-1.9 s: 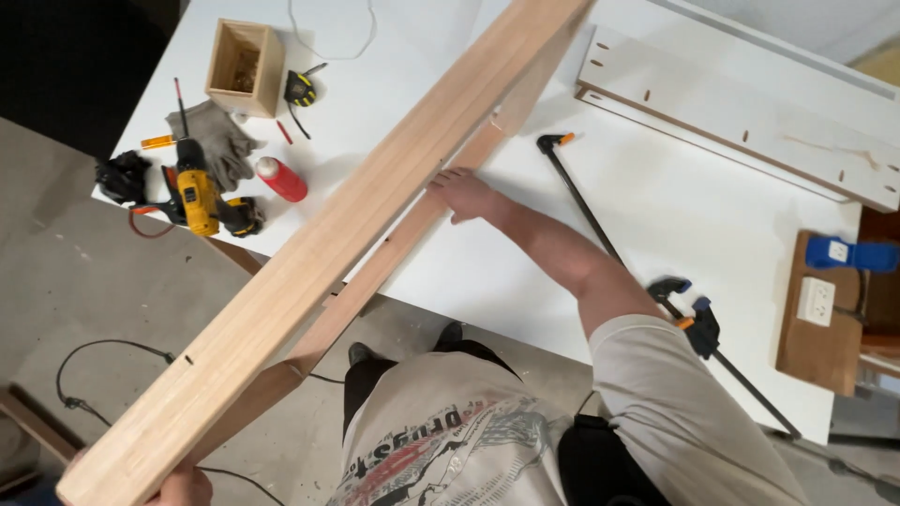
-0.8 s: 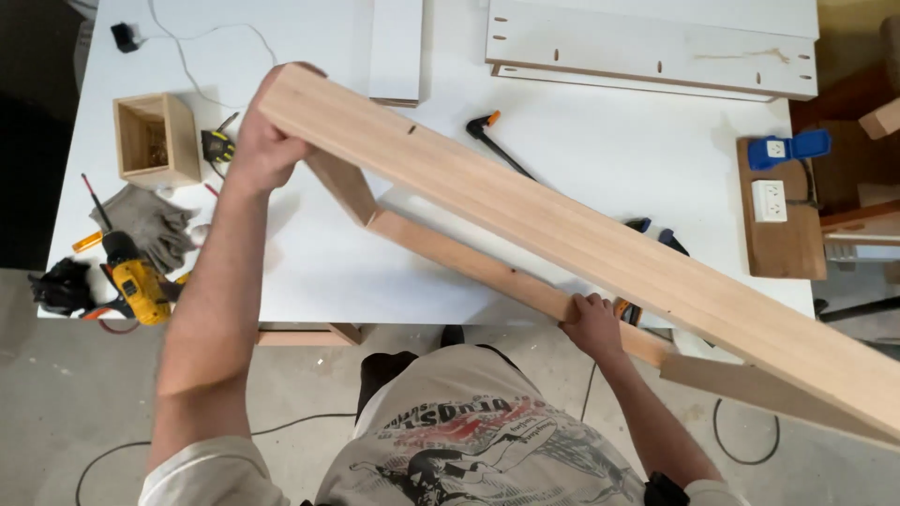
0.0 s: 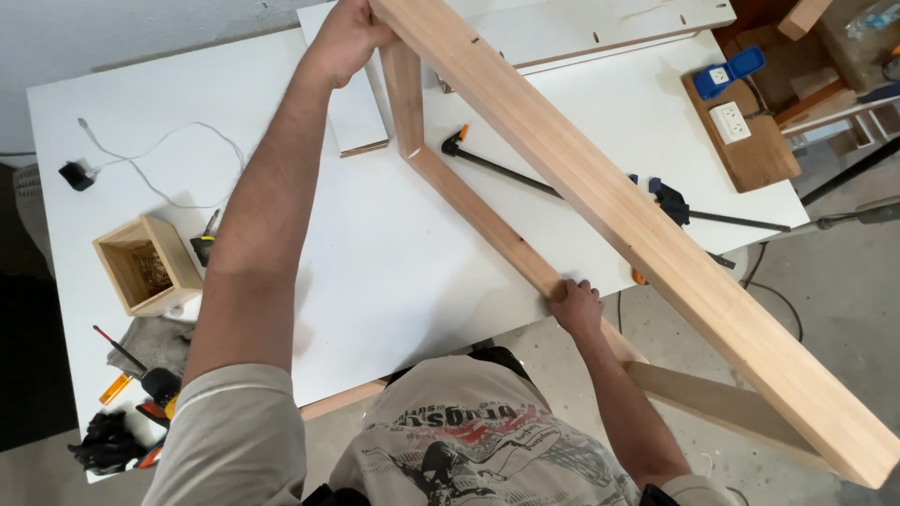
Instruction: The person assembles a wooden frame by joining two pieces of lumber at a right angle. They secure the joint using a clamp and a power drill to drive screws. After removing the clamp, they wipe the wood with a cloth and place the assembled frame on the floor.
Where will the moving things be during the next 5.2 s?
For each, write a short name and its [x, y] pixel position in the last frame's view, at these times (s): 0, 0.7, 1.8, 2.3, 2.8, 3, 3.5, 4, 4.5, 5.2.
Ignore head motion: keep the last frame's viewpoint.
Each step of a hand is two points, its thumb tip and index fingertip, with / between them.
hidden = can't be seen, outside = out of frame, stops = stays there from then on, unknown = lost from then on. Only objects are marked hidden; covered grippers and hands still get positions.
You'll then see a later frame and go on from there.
wooden frame: [605, 204] [554, 148] [485, 245] [364, 275] [372, 286] [367, 281] [359, 244] [350, 263] [352, 258] [368, 256]
left hand: [401, 31]/[408, 16] [653, 361]/[689, 285] [557, 416]/[542, 378] [371, 426]/[368, 397] [354, 407]/[346, 365] [356, 400]/[342, 356] [385, 381]/[355, 354] [392, 370]/[357, 355] [394, 368]/[364, 357] [401, 369]/[370, 366]
right hand: [555, 301]/[566, 289] [469, 283]/[482, 274] [497, 366]/[495, 354] [416, 384]/[418, 361] [406, 366]/[405, 349] [405, 371]/[404, 351] [401, 369]/[396, 344] [408, 366]/[396, 344] [402, 367]/[397, 345] [411, 363]/[399, 341]

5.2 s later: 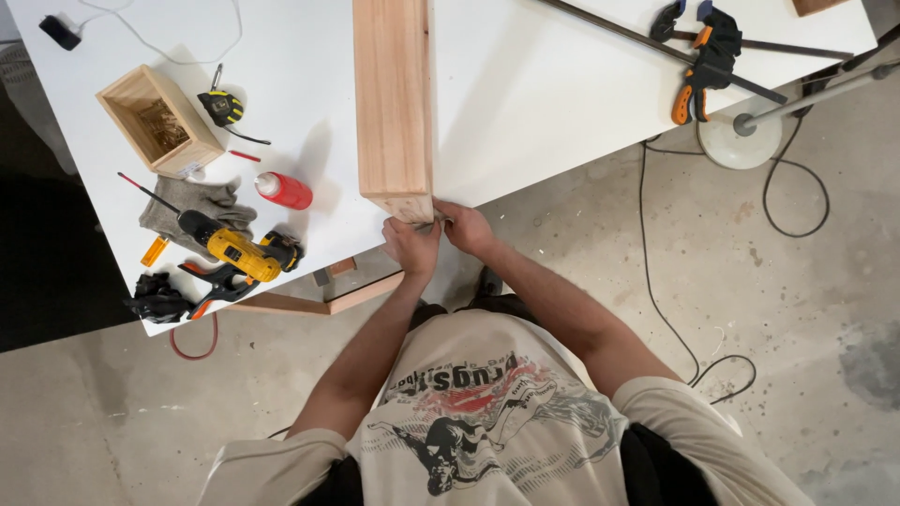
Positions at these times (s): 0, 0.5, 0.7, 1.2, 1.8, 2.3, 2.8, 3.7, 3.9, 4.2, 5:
wooden frame: [392, 101] [364, 99] [326, 108] [332, 118] [354, 69] [352, 72] [366, 86] [383, 46] [385, 53] [391, 58] [395, 51]
long black and orange bar clamp: [647, 41] [647, 41] [632, 6] [647, 1] [603, 96] [467, 186] [456, 180] [448, 176] stops
left hand: [437, 224]/[405, 221] [438, 219]/[403, 212] [441, 212]/[414, 206] [442, 208]/[420, 201] [435, 217]/[402, 213] [430, 218]/[396, 216] [433, 217]/[401, 214] [435, 222]/[403, 224] stops
right hand: [446, 220]/[431, 198] [543, 138]/[548, 122] [672, 67]/[718, 57] [711, 55]/[740, 68] [634, 219]/[634, 224] [517, 244]/[514, 241] [462, 231]/[467, 231] [449, 230]/[448, 225] [446, 231]/[445, 225] [434, 227]/[442, 222] [441, 225]/[454, 226]

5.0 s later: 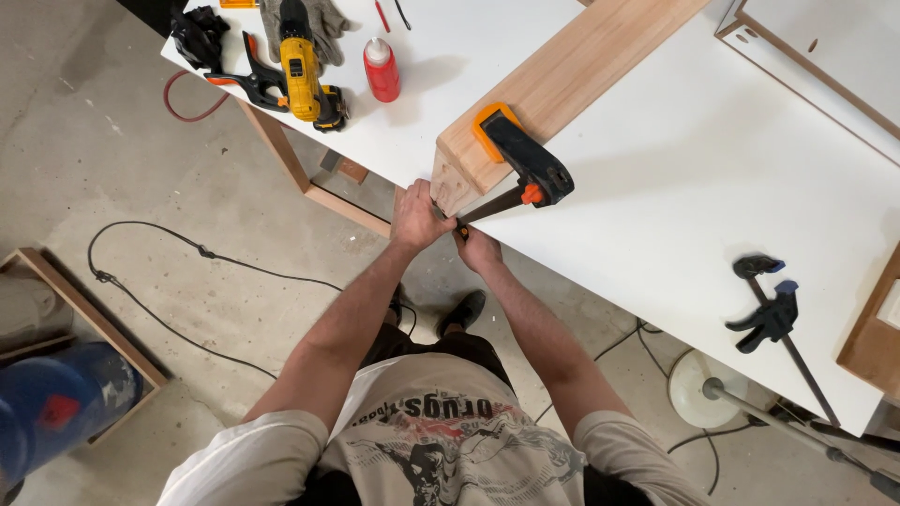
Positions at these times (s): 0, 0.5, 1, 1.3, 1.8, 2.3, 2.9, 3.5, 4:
wooden frame: [565, 77] [572, 73] [575, 66] [576, 63] [566, 70] [547, 74] [525, 156] [523, 159] [522, 165]
long black and orange bar clamp: [506, 201] [506, 200] [500, 197] [501, 195] [505, 194] [500, 185] [531, 213] [536, 209] [543, 219]
left hand: [454, 221]/[433, 194] [455, 221]/[433, 194] [455, 220]/[432, 197] [454, 221]/[431, 196] [454, 221]/[430, 194] [453, 221]/[431, 194] [426, 202]/[439, 186] stops
right hand: [454, 226]/[461, 237] [454, 229]/[461, 239] [451, 229]/[457, 237] [450, 230]/[457, 238] [453, 233]/[465, 250] [456, 244]/[477, 237] [444, 228]/[453, 228] [437, 216]/[452, 212] [441, 216]/[455, 214]

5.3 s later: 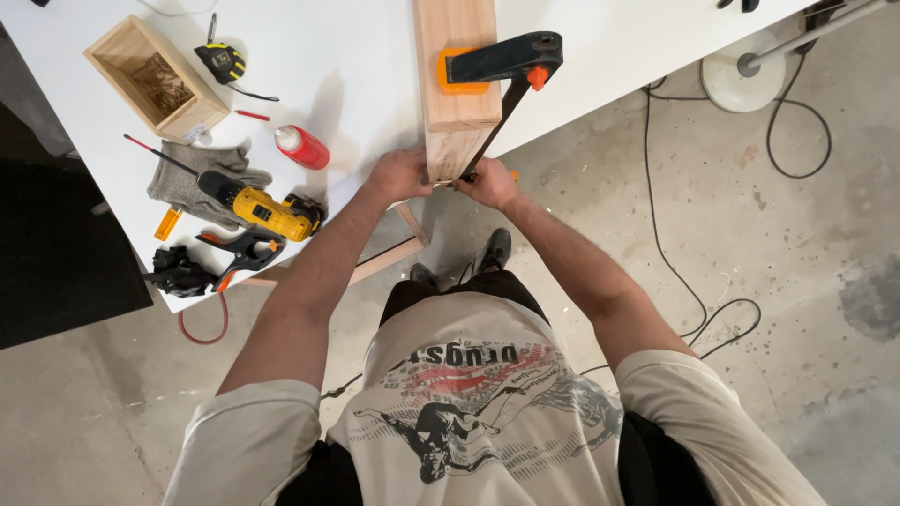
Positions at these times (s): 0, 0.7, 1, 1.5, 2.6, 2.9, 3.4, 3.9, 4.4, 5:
wooden frame: [458, 77] [452, 79] [448, 74] [443, 66] [450, 55] [478, 12] stops
long black and orange bar clamp: [512, 98] [501, 103] [499, 103] [496, 109] [500, 119] [502, 123] [537, 103] [539, 101] [528, 109] [552, 61]
left hand: [434, 187]/[428, 169] [427, 196]/[430, 188] [430, 185]/[428, 167] [435, 188]/[428, 164] [434, 192]/[429, 175] [416, 166]/[402, 133] [488, 113]/[509, 81] [481, 119]/[502, 78] [491, 144]/[493, 81] [187, 238]/[194, 230]
right hand: [454, 183]/[456, 170] [457, 205]/[460, 178] [467, 190]/[475, 177] [450, 183]/[452, 168] [473, 186]/[469, 169] [495, 197]/[500, 180] [487, 187]/[504, 174] [484, 187]/[502, 177] [493, 194]/[498, 174] [367, 246]/[358, 211]

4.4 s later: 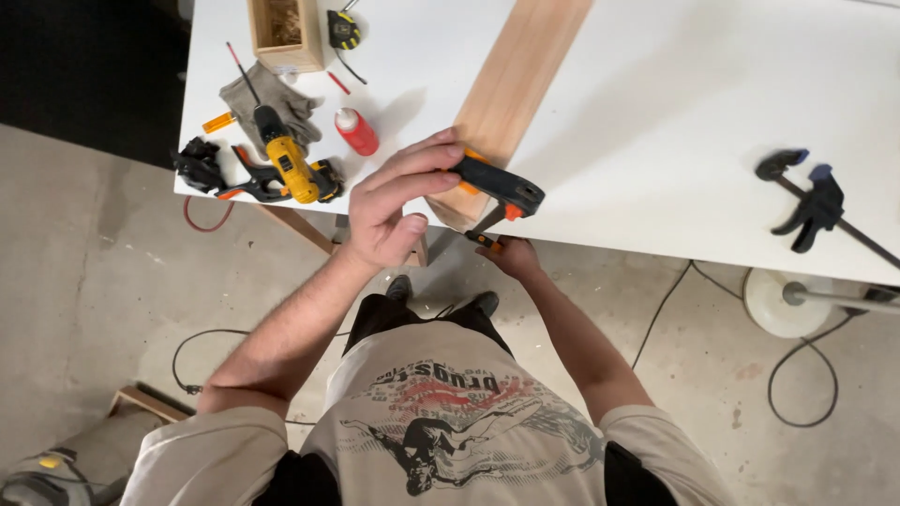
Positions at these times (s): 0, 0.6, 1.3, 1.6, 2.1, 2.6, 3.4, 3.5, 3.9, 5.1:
long black and orange bar clamp: [496, 214] [457, 210] stops
yellow cordless drill: [290, 164] [290, 164] [357, 304] [364, 346] [360, 340] [375, 352] [396, 405] [403, 405] [396, 400] [395, 386]
left hand: [417, 224]/[456, 179] [203, 140]/[213, 137] [301, 25]/[302, 30] [288, 29]/[294, 33] [285, 14]/[285, 19] outside [402, 167]/[405, 165] [399, 166]/[401, 162] [397, 169]/[400, 162] [387, 176]/[387, 177]
right hand: [482, 259]/[497, 246] [346, 235]/[357, 203] [339, 296]/[350, 292] [344, 333]/[357, 328] [348, 331]/[360, 328] [357, 342]/[365, 343] [380, 387]/[387, 390] [385, 390]/[390, 391] [382, 385]/[386, 382] [372, 375]/[381, 380]

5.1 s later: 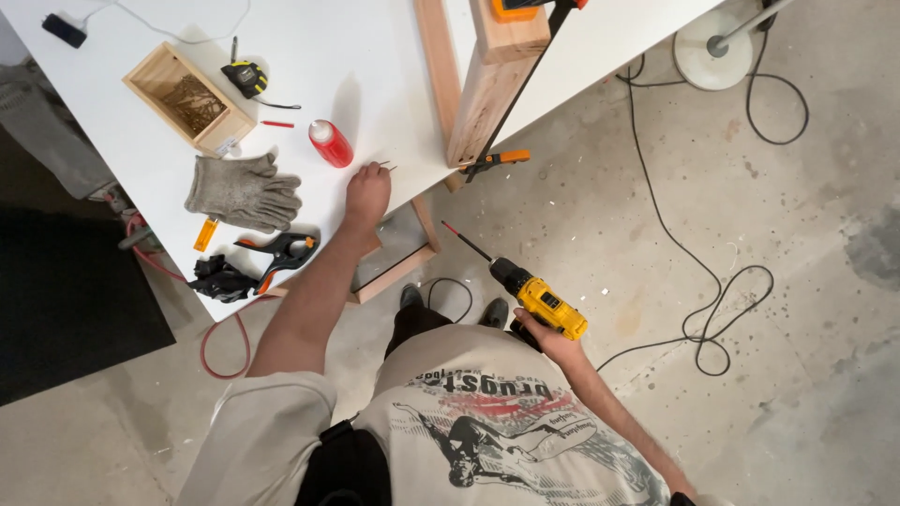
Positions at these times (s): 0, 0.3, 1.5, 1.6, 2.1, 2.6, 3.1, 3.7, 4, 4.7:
yellow cordless drill: [546, 304] [550, 302] [553, 304] [546, 292] [521, 224] [501, 179] [494, 154] [494, 148] [492, 153] [496, 159]
screw: [391, 169] [412, 188] [463, 197] [465, 189] [462, 166] hidden hidden hidden hidden hidden
left hand: [383, 175]/[382, 176] [404, 193]/[401, 188] [460, 196]/[460, 197] [460, 190]/[463, 190] [448, 175]/[459, 172] [443, 170]/[449, 168] [448, 173]/[447, 154] [450, 175]/[451, 148] [456, 163]/[450, 149] [460, 169]/[453, 144]
right hand: [518, 316]/[526, 315] [523, 308]/[528, 312] [535, 309]/[547, 290] [532, 300]/[544, 279] [519, 248]/[530, 220] [505, 209]/[518, 194] [507, 177]/[519, 172] [519, 163]/[516, 159] [519, 168]/[517, 161] [526, 176]/[520, 170]

